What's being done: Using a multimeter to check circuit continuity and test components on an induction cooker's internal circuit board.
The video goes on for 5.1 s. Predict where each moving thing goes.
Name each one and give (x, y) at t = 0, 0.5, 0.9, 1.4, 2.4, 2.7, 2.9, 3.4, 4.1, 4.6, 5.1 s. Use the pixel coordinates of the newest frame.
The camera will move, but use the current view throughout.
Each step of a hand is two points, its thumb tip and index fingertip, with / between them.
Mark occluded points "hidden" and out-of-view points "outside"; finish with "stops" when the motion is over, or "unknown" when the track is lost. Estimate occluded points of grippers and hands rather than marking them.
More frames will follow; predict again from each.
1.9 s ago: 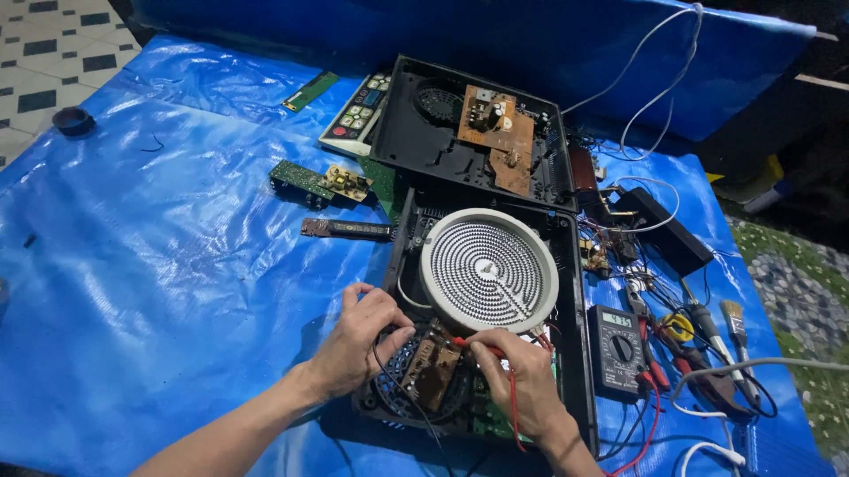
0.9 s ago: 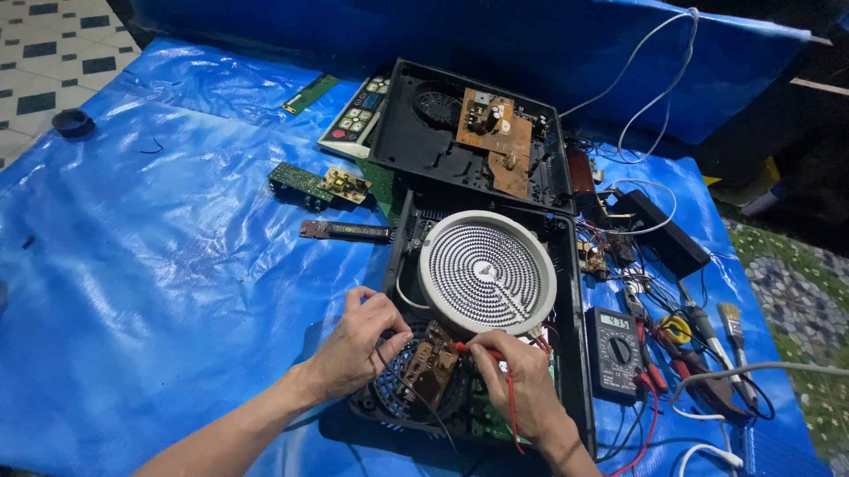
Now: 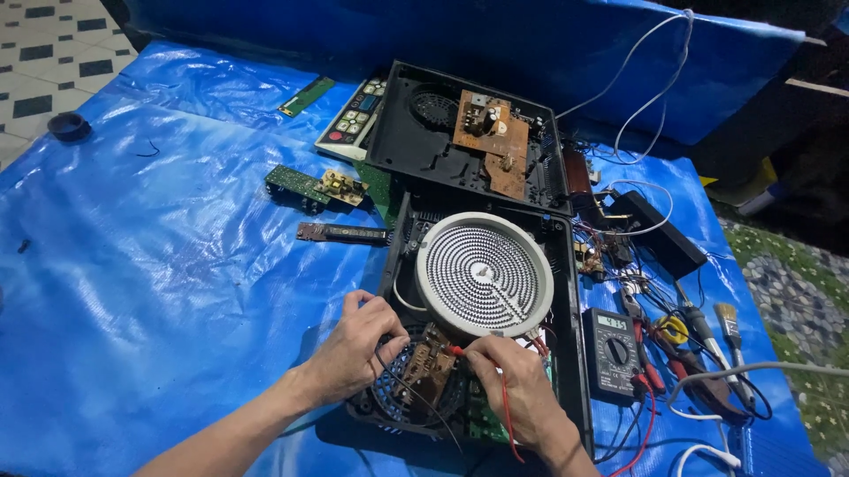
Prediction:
red multimeter probe: (462, 352) (463, 349) (450, 357) (446, 356) (446, 355) (445, 356) (444, 357) (442, 360) (443, 360) (442, 359) (451, 359)
right hand: (469, 357)/(466, 362) (475, 358)/(469, 356) (455, 372)/(450, 363) (453, 369)/(449, 361) (454, 368)/(449, 362) (453, 370)/(448, 364) (453, 371)/(448, 368) (452, 380)/(445, 374) (453, 375)/(447, 371) (450, 370)/(445, 364) (464, 368)/(458, 364)

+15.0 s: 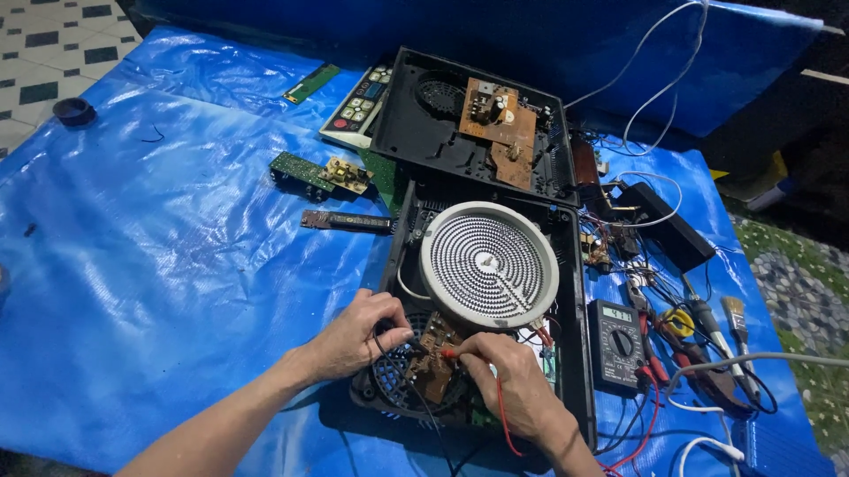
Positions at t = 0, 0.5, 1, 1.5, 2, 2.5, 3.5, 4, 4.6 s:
red multimeter probe: (454, 352) (455, 352) (464, 353) (463, 360) (460, 362) (459, 359) (453, 364) stops
right hand: (463, 361)/(458, 359) (465, 361)/(459, 360) (464, 366)/(458, 355) (459, 374)/(451, 362) (456, 364)/(451, 364) (449, 364)/(441, 360) (446, 369)/(437, 364) (444, 375)/(435, 366) (441, 380)/(434, 369)

